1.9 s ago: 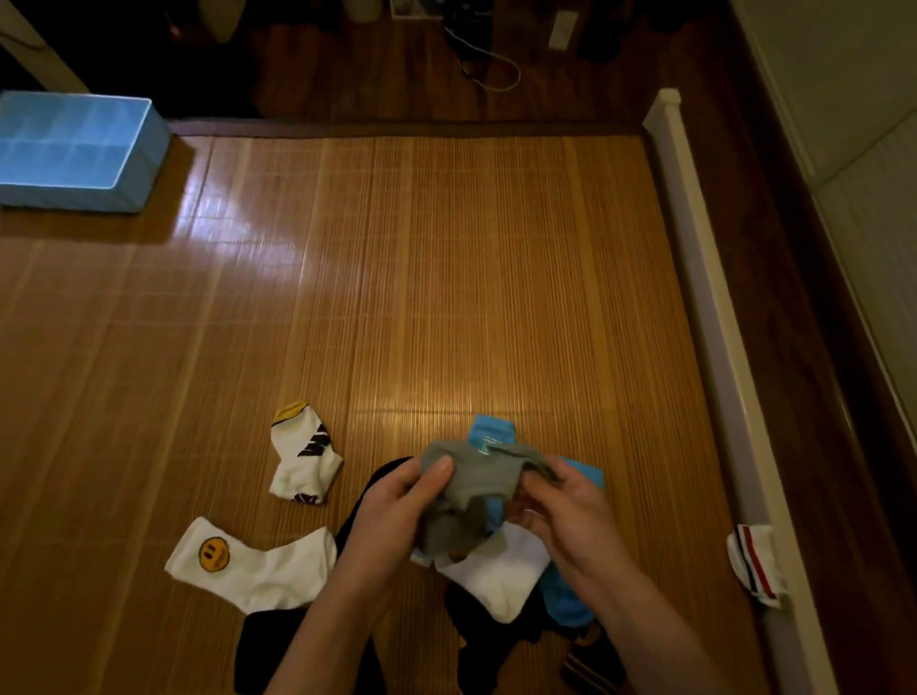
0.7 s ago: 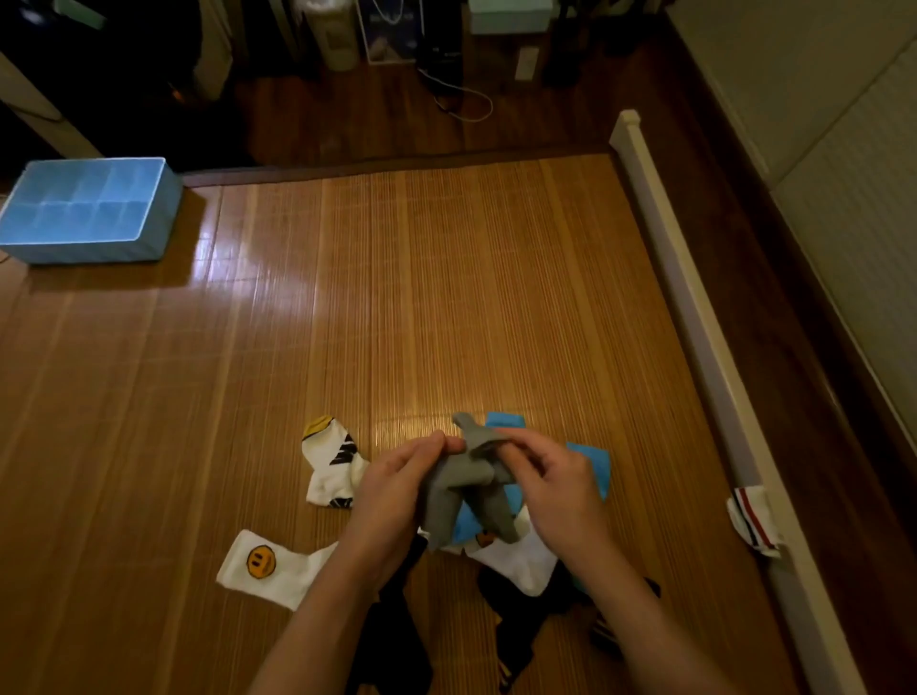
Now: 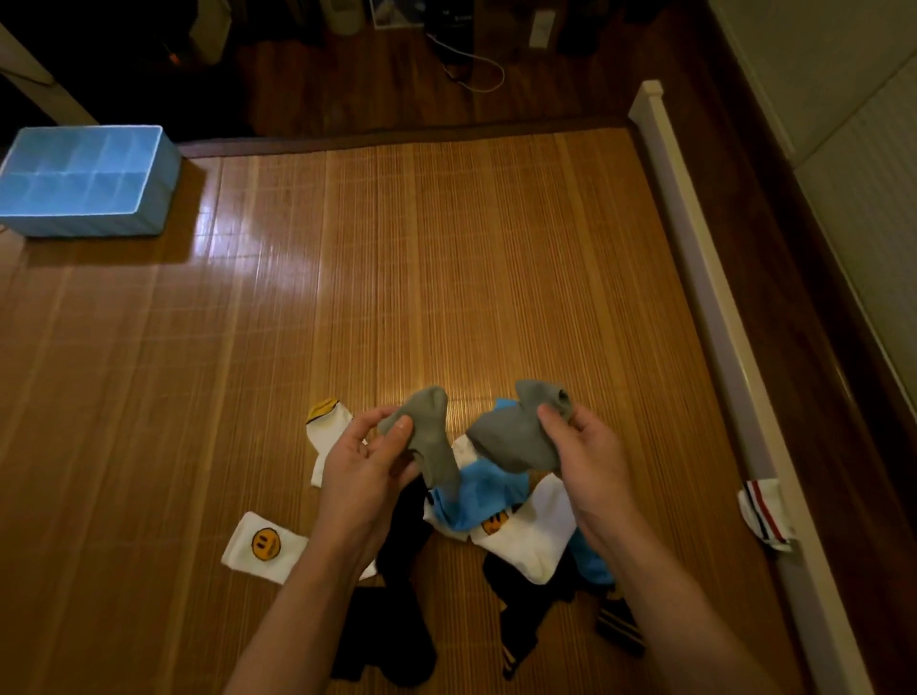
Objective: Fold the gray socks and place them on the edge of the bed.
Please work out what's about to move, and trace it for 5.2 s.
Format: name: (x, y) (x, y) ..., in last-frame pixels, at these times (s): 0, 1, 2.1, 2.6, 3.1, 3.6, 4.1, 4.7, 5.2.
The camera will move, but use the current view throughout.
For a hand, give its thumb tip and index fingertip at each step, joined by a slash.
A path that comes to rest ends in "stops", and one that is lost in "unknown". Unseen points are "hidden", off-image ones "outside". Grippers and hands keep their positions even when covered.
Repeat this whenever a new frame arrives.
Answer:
pair of gray socks: (494, 433) (454, 451) (445, 465) (480, 447) (506, 437) (509, 435) (501, 453) (494, 429) (482, 421)
left hand: (405, 422)/(408, 409) (445, 452)/(445, 401) (429, 453)/(435, 420) (463, 452)/(446, 421) (478, 471)/(477, 445) (473, 475)/(485, 447) (486, 462)/(487, 482) (485, 437)/(460, 400) (443, 430)/(440, 411)
right hand: (542, 405)/(530, 402) (476, 443)/(451, 441) (469, 441)/(480, 401) (514, 398)/(504, 390) (542, 383)/(519, 390) (547, 388)/(515, 389) (540, 392)/(531, 394) (535, 378)/(525, 376) (531, 378)/(523, 382)

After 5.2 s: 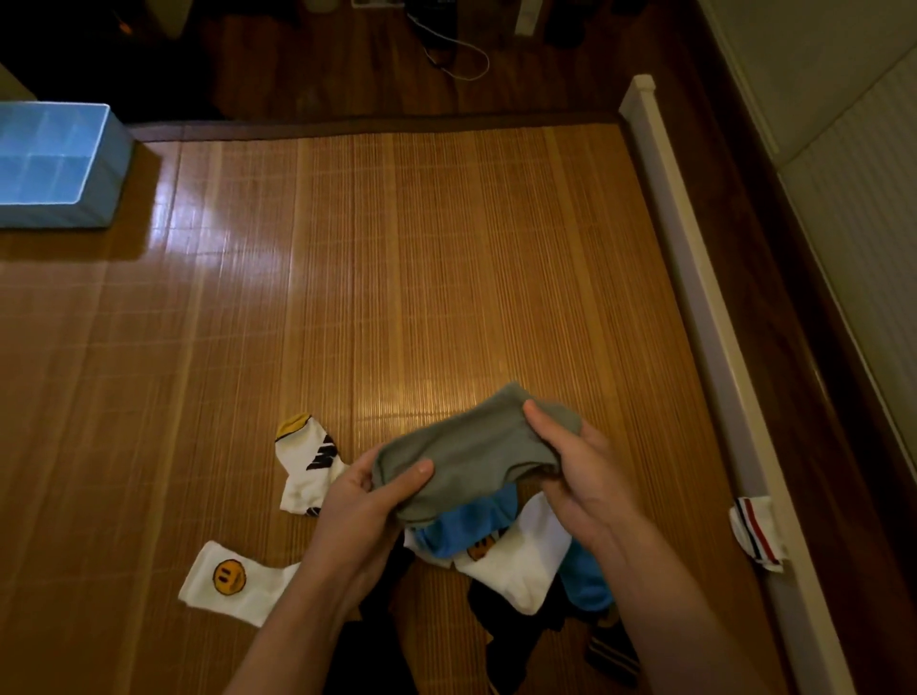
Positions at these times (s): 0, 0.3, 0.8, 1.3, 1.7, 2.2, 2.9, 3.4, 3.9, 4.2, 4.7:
pair of gray socks: (470, 454) (463, 443) (445, 437) (428, 466) (433, 477) (418, 516) (432, 463) (404, 460) (414, 461) stops
left hand: (427, 468)/(422, 441) (409, 458)/(402, 428) (383, 454)/(378, 423) (384, 481)/(386, 449) (384, 503)/(384, 470) (428, 470)/(440, 456) (391, 416)/(430, 407) (354, 404)/(401, 385) (360, 414)/(402, 398) stops
right hand: (525, 408)/(515, 408) (522, 413)/(509, 400) (512, 426)/(518, 391) (479, 413)/(445, 407) (484, 410)/(454, 409) (440, 421)/(426, 417) (474, 409)/(432, 425) (480, 456)/(480, 424) (485, 463)/(483, 475) (508, 447)/(502, 467) (470, 477)/(469, 466)

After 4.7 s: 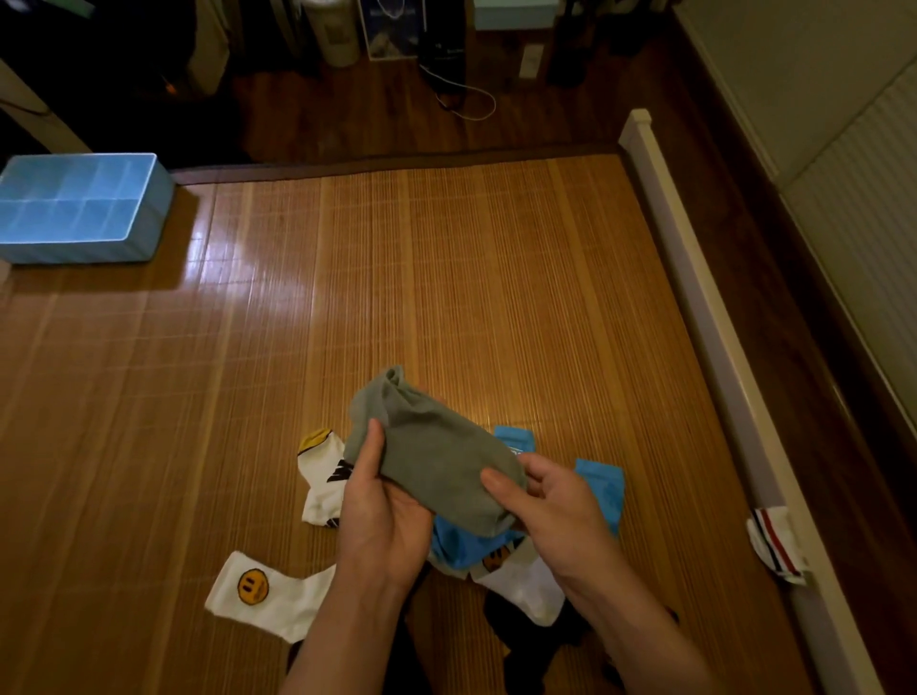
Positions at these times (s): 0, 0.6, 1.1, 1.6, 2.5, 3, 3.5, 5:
pair of gray socks: (434, 456) (473, 463) (473, 471) (455, 466) (457, 456) (463, 463) (466, 460) (462, 514)
left hand: (378, 420)/(415, 402) (395, 463)/(400, 440) (405, 479)/(421, 468) (408, 478)/(416, 482) (424, 475)/(461, 503) (463, 516)/(471, 503) (449, 481)/(469, 485) (448, 510)/(461, 480)
right hand: (482, 473)/(481, 465) (535, 413)/(520, 412) (536, 397)/(515, 404) (497, 412)/(458, 418) (475, 404)/(453, 396) (486, 391)/(471, 383) (489, 405)/(487, 381) (497, 481)/(501, 452)

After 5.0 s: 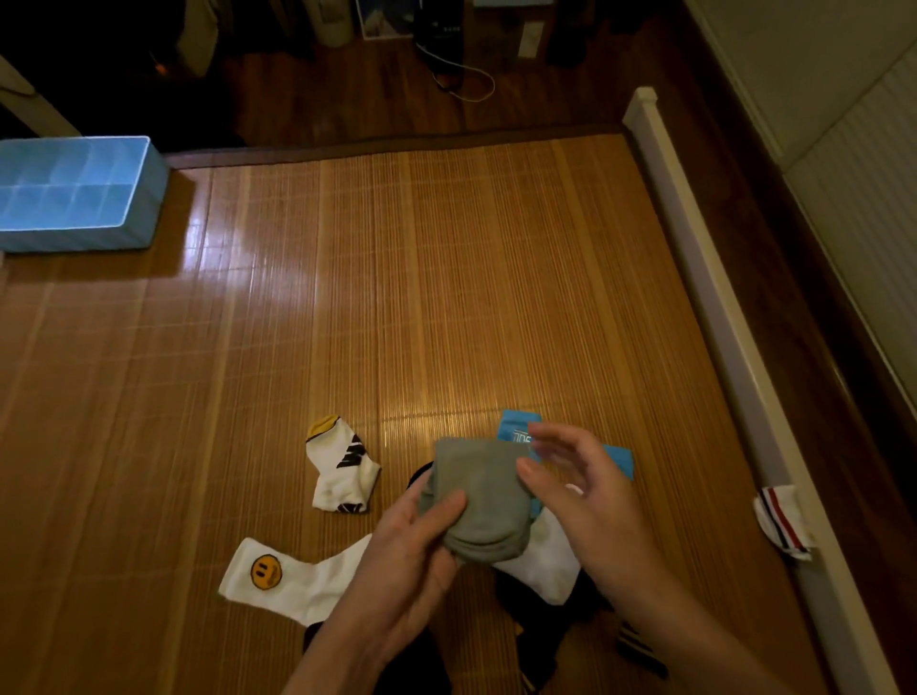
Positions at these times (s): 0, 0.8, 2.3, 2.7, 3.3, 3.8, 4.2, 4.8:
pair of gray socks: (483, 496) (502, 539) (524, 522) (504, 515) (490, 528) (495, 522) (492, 513) (584, 538)
left hand: (468, 492)/(478, 462) (497, 509)/(496, 484) (508, 477)/(510, 467) (494, 495)/(496, 466) (491, 501)/(500, 496) (490, 545)/(495, 500) (502, 552)/(494, 508) (569, 535)/(590, 530)
right hand: (520, 462)/(522, 433) (520, 542)/(511, 501) (542, 480)/(532, 466) (526, 489)/(515, 467) (520, 506)/(503, 497) (481, 550)/(483, 517) (491, 525)/(504, 516) (569, 551)/(560, 514)

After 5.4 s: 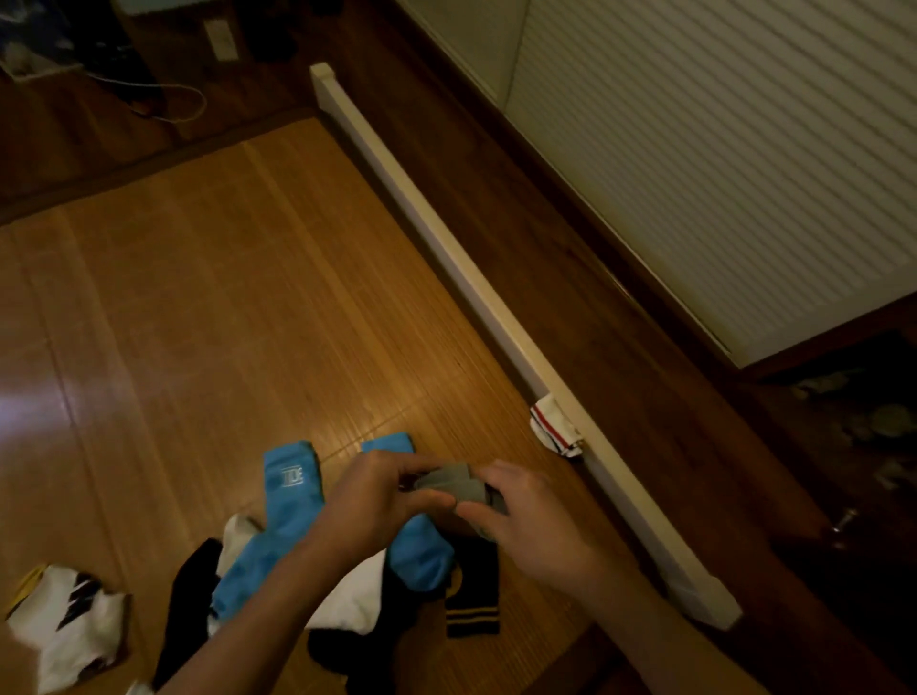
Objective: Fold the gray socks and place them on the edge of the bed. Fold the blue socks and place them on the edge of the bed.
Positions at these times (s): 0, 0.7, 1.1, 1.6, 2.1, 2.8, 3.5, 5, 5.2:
pair of gray socks: (456, 489) (504, 371) (504, 360) (513, 360) (518, 372) stops
blue sock with white lettering: (284, 523) (284, 523) (284, 523) (284, 523) (284, 523) (284, 523) (264, 527) (304, 608) (328, 613)
blue patterned sock: (413, 530) (413, 530) (413, 530) (413, 530) (413, 530) (413, 530) (413, 530) (404, 503) (396, 490)
left hand: (453, 498)/(458, 477) (498, 369)/(485, 341) (505, 363)/(519, 362) (514, 363)/(521, 357) (461, 387)/(475, 376) (154, 643)/(180, 624) outside (287, 623)/(267, 562) (299, 626)/(309, 565)
right hand: (454, 501)/(453, 494) (505, 370)/(513, 367) (511, 378)/(523, 362) (524, 366)/(539, 352) (487, 391)/(482, 378) (286, 560)/(285, 543) (246, 555)/(260, 536) (414, 558)/(426, 536) (405, 526)/(401, 506)

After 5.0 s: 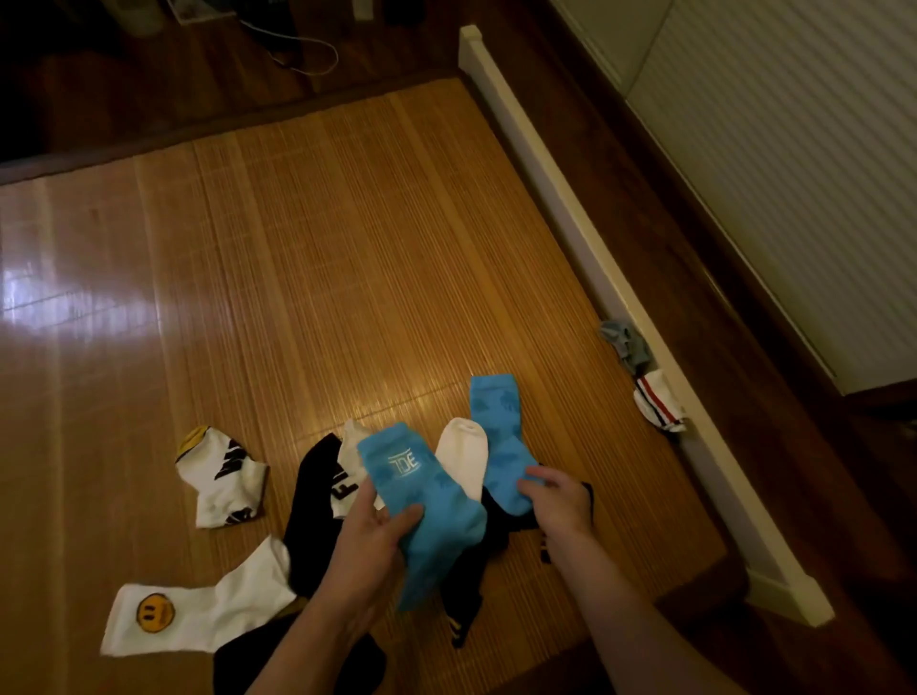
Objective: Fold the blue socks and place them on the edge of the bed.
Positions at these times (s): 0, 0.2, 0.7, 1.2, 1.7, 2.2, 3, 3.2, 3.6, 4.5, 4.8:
blue sock with white lettering: (427, 504) (443, 515) (477, 431) (367, 392) (353, 421) (369, 440) (377, 456) (377, 466) (382, 455) (364, 425) (355, 428)
blue patterned sock: (503, 444) (506, 427) (462, 457) (416, 396) (484, 399) (411, 417) (335, 417) (343, 410) (336, 393) (326, 379) (313, 381)
left hand: (424, 507)/(406, 456) (427, 515)/(441, 466) (427, 401)/(452, 396) (426, 415)/(429, 408) (333, 429)/(250, 369) (339, 461)/(314, 383) (329, 436)/(356, 420) (308, 425)/(352, 411) (302, 415)/(341, 404) (330, 397)/(333, 375) (303, 402)/(320, 379)
right hand: (519, 489)/(528, 473) (524, 454)/(519, 437) (526, 517)/(484, 506) (444, 417)/(453, 383) (495, 359)/(493, 346) (380, 430)/(383, 409) (348, 438)/(356, 394) (344, 433)/(361, 412) (360, 414)/(358, 403) (344, 373)/(350, 375) (332, 393)/(345, 371)

